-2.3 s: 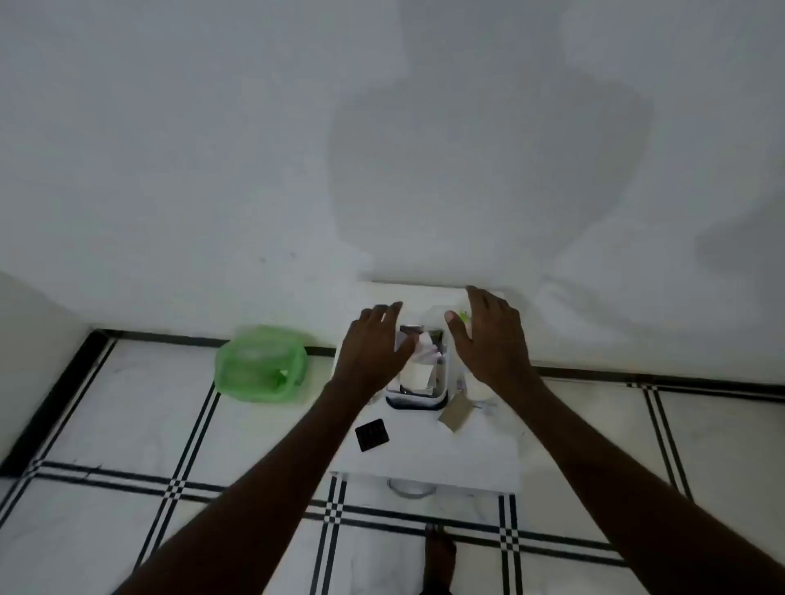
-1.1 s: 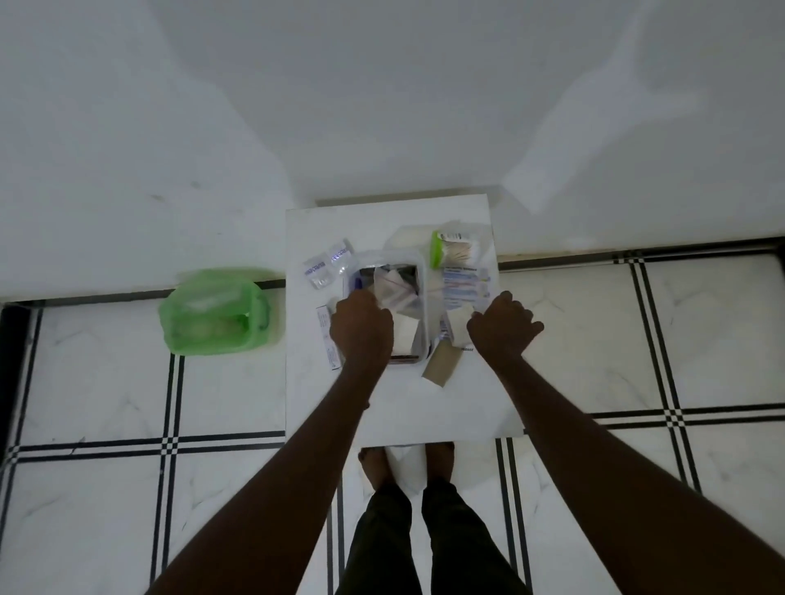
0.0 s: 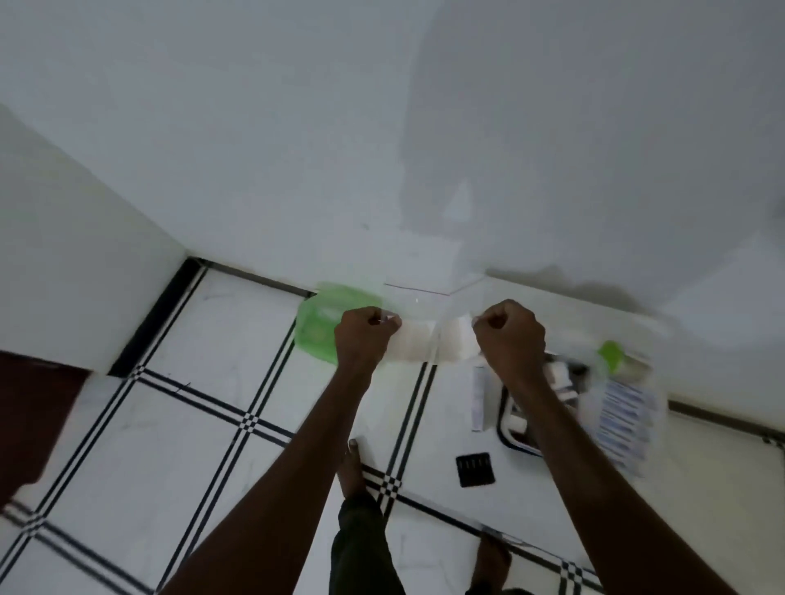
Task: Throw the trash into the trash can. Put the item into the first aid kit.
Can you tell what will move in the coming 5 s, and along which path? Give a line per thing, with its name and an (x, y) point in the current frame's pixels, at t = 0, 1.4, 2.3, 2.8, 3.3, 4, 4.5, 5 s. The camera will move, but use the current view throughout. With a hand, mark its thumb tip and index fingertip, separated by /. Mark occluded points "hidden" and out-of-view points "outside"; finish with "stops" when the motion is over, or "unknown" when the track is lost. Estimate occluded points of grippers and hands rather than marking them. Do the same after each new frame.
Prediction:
dark blister pack: (475, 469) (475, 469) (475, 469) (475, 469) (485, 472) (483, 400) hidden hidden
tan bandage roll: (582, 471) (582, 471) (582, 471) (582, 471) (635, 455) (542, 405) (554, 410) (599, 414)
left hand: (398, 321)/(393, 323) (311, 314)/(317, 315) (489, 324)/(503, 325) (518, 379)/(527, 383) (481, 488)/(492, 460) (481, 394)/(484, 385) (542, 359)/(538, 358) (529, 353)/(539, 347)
right hand: (483, 321)/(483, 321) (329, 320)/(326, 321) (532, 325)/(525, 321) (587, 488)/(606, 448) (600, 456)/(660, 441) (532, 404)/(553, 387) (547, 415)/(561, 394) (608, 386)/(606, 373)

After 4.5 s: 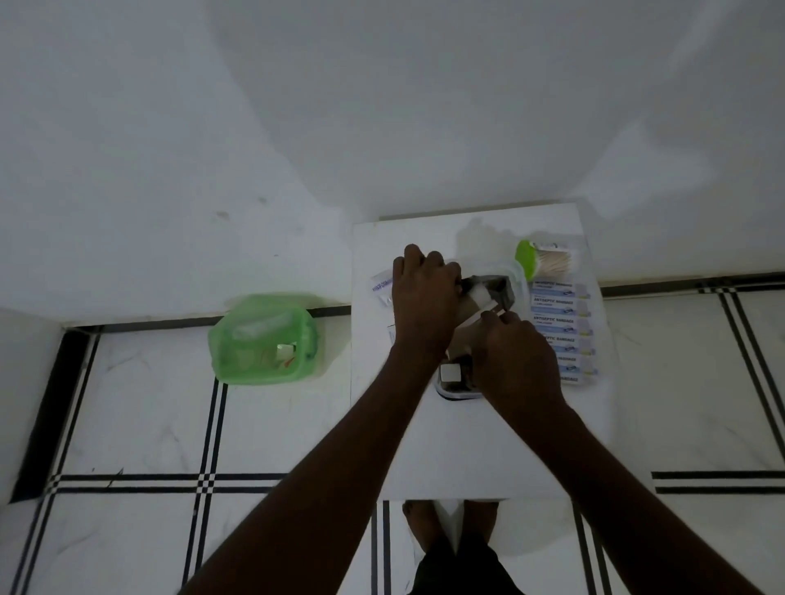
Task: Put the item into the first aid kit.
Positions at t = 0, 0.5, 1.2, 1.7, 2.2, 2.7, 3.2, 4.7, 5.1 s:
silver pill strip: (383, 286) (383, 286) (383, 286) (383, 286) (383, 286) (383, 286) (383, 286) (499, 345) (498, 352)
tan bandage roll: (464, 340) (494, 319) stops
cotton swab jar with green lid: (545, 261) (545, 261) (509, 232) (464, 299) (471, 296) (485, 290) stops
long white ointment box: (392, 335) (392, 335) (392, 335) (401, 345) (497, 294) (513, 306) (508, 311) (515, 304) (515, 304)
left hand: (452, 287)/(449, 288) (432, 285)/(443, 275) (403, 314)/(406, 294) (413, 362)/(393, 325) (491, 313)/(479, 271) (448, 314)/(456, 286) (448, 316)/(456, 288) (489, 312)/(501, 304) (487, 315)/(495, 286)
right hand: (477, 349)/(486, 319) (526, 287)/(520, 274) (504, 270)/(504, 210) (464, 323)/(460, 269) (496, 282)/(501, 270) (514, 286)/(525, 290) (505, 316)/(509, 262) (546, 338)/(598, 330) (564, 340)/(584, 333)

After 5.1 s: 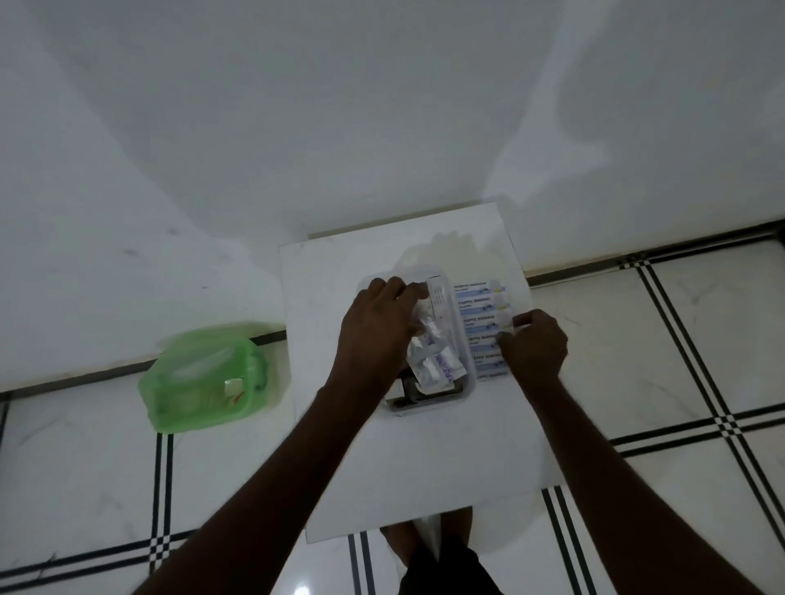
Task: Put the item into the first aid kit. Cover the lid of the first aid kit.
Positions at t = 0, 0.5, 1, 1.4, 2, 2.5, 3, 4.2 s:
strip of antiseptic bandages: (485, 328) (473, 306) (411, 338) (413, 329) (413, 329) hidden hidden hidden
black first aid kit lid: hidden hidden hidden (419, 407) (486, 303) (420, 319) (410, 323) (414, 322)
clear plastic first aid box: (421, 341) (421, 341) (421, 341) (407, 340) (409, 330) (365, 326) (408, 334) (413, 329)
left hand: (419, 327)/(423, 297) (373, 313)/(385, 294) (353, 339)/(348, 321) (355, 343)/(361, 340) (368, 337)/(369, 326) (352, 339)/(358, 325) (371, 341)/(361, 318) (355, 275)/(368, 284)
right hand: (499, 337)/(517, 327) (505, 285)/(512, 265) (436, 323)/(449, 302) (466, 348)/(467, 348) (487, 300)/(490, 277) (399, 324)/(402, 308) (456, 316)/(461, 301) (439, 253)/(426, 282)

